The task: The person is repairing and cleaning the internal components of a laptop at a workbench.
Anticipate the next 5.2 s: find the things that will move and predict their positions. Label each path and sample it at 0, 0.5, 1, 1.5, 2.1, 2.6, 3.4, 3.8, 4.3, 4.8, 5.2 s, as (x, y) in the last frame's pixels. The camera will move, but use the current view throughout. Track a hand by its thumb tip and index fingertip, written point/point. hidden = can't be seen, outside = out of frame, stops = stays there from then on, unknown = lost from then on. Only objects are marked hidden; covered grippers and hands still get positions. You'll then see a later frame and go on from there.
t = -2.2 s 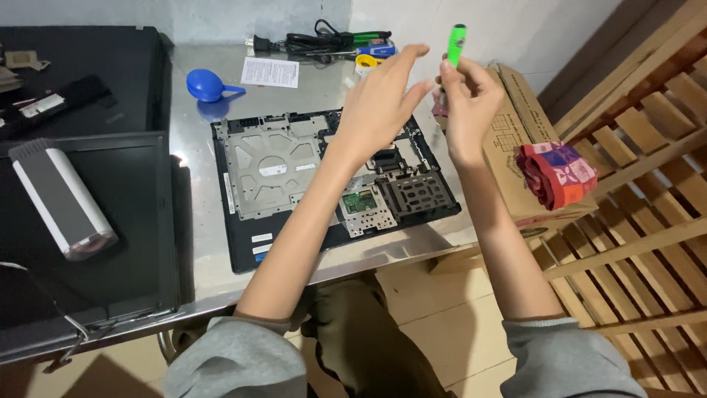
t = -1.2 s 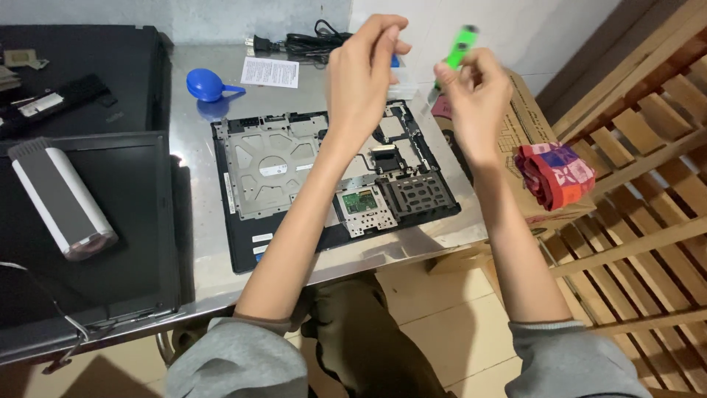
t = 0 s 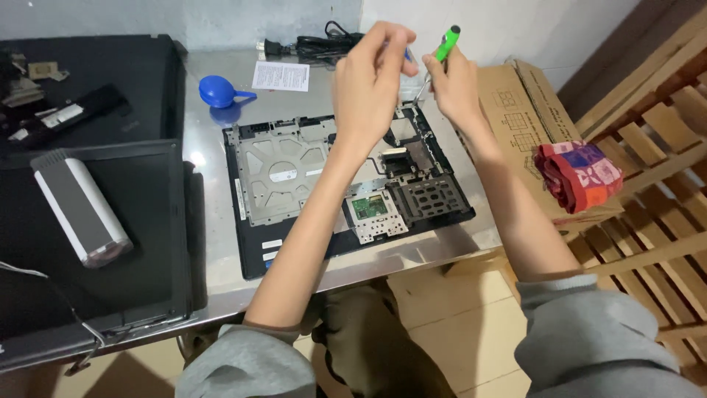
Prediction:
green-handled screwdriver: (436, 60) (411, 70) (419, 58) (427, 52) (421, 60) (419, 59) (419, 60) (423, 62) (414, 61) (421, 58) (383, 48)
left hand: (398, 36)/(413, 38) (412, 49)/(431, 15) (447, 39)/(452, 8) (437, 36)/(453, 17) (440, 45)/(443, 32) (442, 51)/(430, 21) (433, 50)/(429, 25) (443, 52)/(437, 31) (440, 44)/(422, 40) (445, 53)/(446, 45) (384, 24)/(393, 7)
right hand: (428, 56)/(429, 64) (410, 71)/(401, 66) (414, 70)/(415, 58) (425, 67)/(411, 60) (418, 77)/(417, 57) (414, 79)/(421, 58) (419, 83)/(422, 58) (414, 74)/(420, 52) (415, 77)/(422, 61) (411, 79)/(414, 62) (378, 82)/(376, 60)

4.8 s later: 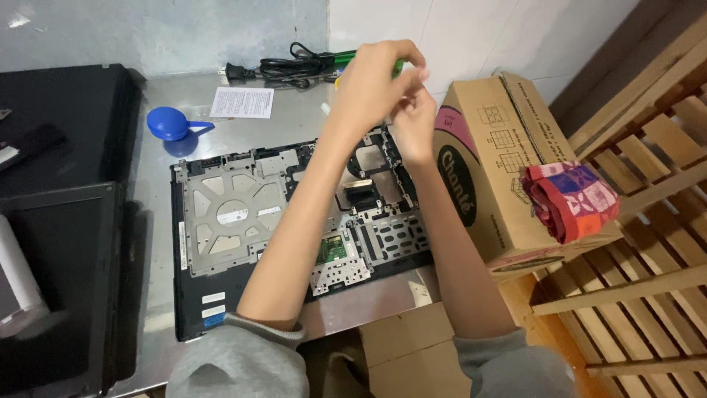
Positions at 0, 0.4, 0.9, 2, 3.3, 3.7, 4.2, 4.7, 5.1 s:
green-handled screwdriver: (393, 80) (344, 73) (312, 82) (320, 84) (318, 89) (316, 91) (319, 95) (315, 95) (286, 70)
left hand: (416, 76)/(417, 67) (339, 48)/(346, 29) (305, 64)/(314, 46) (315, 49)/(322, 29) (344, 70)/(325, 52) (344, 73)/(313, 53) (348, 77)/(325, 59) (338, 75)/(327, 59) (295, 24)/(289, 37)
right hand: (387, 101)/(390, 82) (344, 109)/(342, 84) (313, 111)/(311, 113) (324, 98)/(313, 94) (317, 99)/(315, 87) (315, 101)/(319, 85) (313, 110)/(313, 91) (314, 106)/(315, 91) (291, 113)/(282, 106)

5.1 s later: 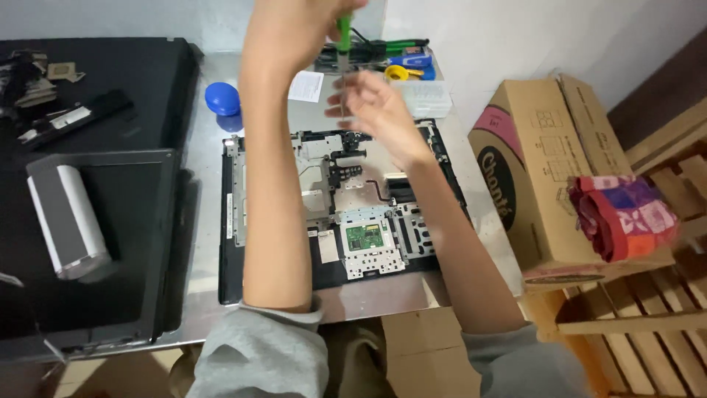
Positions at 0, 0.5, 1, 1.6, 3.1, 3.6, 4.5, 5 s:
green-handled screwdriver: (344, 51) (261, 78) (277, 78) (281, 82) (287, 86) (284, 88) (290, 90) (290, 90)
left hand: (359, 5)/(350, 18) (257, 38)/(246, 27) (274, 49)/(262, 32) (280, 45)/(271, 17) (274, 68)/(284, 33) (273, 53)/(276, 40) (287, 57)/(276, 55) (296, 58)/(282, 60)
right hand: (343, 94)/(334, 86) (287, 120)/(273, 114) (293, 120)/(285, 116) (285, 117)/(288, 110) (294, 83)/(287, 83) (293, 87)/(284, 79) (294, 88)/(287, 66) (297, 99)/(285, 76)

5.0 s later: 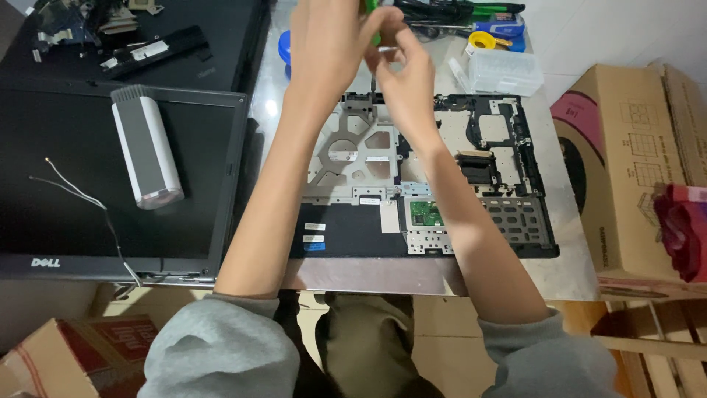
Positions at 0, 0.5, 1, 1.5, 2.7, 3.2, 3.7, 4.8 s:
green-handled screwdriver: (376, 46) (373, 43) (373, 44) (364, 31) (345, 39) (332, 39) (303, 34) (296, 32)
left hand: (394, 11)/(379, 11) (389, 5)/(383, 6) (387, 0)/(378, 2) outside/(362, 2) (355, 4)/(342, 7) (338, 4)/(336, 1) outside outside
right hand: (376, 59)/(370, 31) (369, 51)/(370, 29) (367, 64)/(372, 34) (362, 67)/(352, 44) (352, 88)/(344, 68) (345, 89)/(332, 66) (350, 98)/(320, 75) (337, 102)/(325, 77)

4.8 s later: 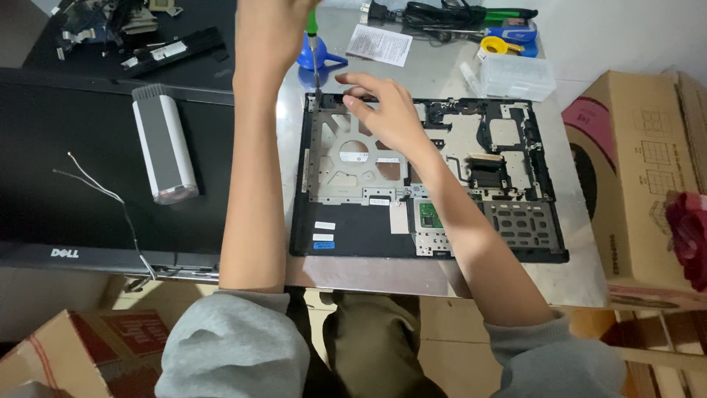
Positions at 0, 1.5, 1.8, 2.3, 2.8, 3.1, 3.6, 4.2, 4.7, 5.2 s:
green-handled screwdriver: (313, 35) (352, 20) (417, 54) (412, 68) (416, 70) (420, 78) (413, 77) (415, 75) (416, 77) (420, 81)
left hand: outside/(312, 4) outside (438, 5)/(424, 9) (431, 21)/(423, 10) (436, 27)/(427, 17) (441, 50)/(448, 33) (436, 46)/(416, 22) (436, 42)/(421, 24) (440, 45)/(426, 33) (431, 62)/(450, 39)
right hand: (350, 103)/(339, 80) (411, 52)/(394, 47) (400, 91)/(392, 81) (401, 108)/(391, 90) (403, 110)/(394, 88) (404, 119)/(405, 113) (405, 114)/(405, 104) (404, 113)/(407, 105) (405, 118)/(410, 105) (408, 121)/(415, 107)

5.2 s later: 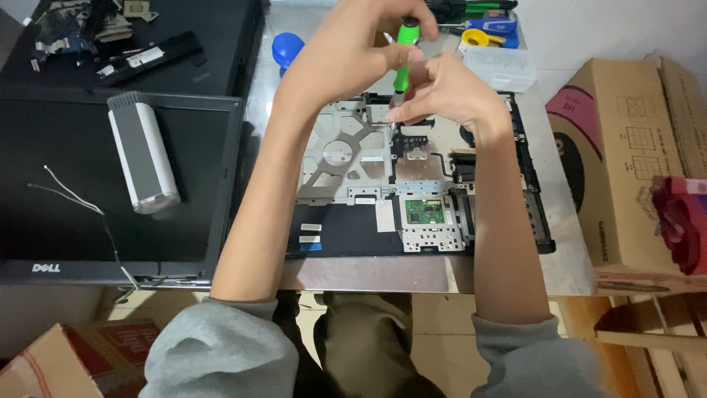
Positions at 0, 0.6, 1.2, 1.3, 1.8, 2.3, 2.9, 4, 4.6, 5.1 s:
green-handled screwdriver: (402, 77) (399, 78) (401, 71) (403, 75) (409, 80) (417, 87) (421, 97) (411, 98) (477, 119) (485, 125)
left hand: (411, 58)/(427, 34) (427, 49)/(394, 27) (413, 47)/(417, 39) (419, 48)/(412, 37) (429, 36)/(408, 40) (437, 52)/(425, 36) (437, 75)/(458, 68) (434, 68)/(466, 57) (506, 100)/(491, 69) (507, 118)/(473, 114)
right hand: (394, 118)/(400, 104) (391, 117)/(391, 98) (403, 102)/(390, 92) (397, 105)/(390, 88) (405, 116)/(397, 107) (410, 122)/(413, 108) (423, 132)/(410, 101) (421, 115)/(411, 90) (463, 170)/(458, 171) (463, 173)/(461, 165)

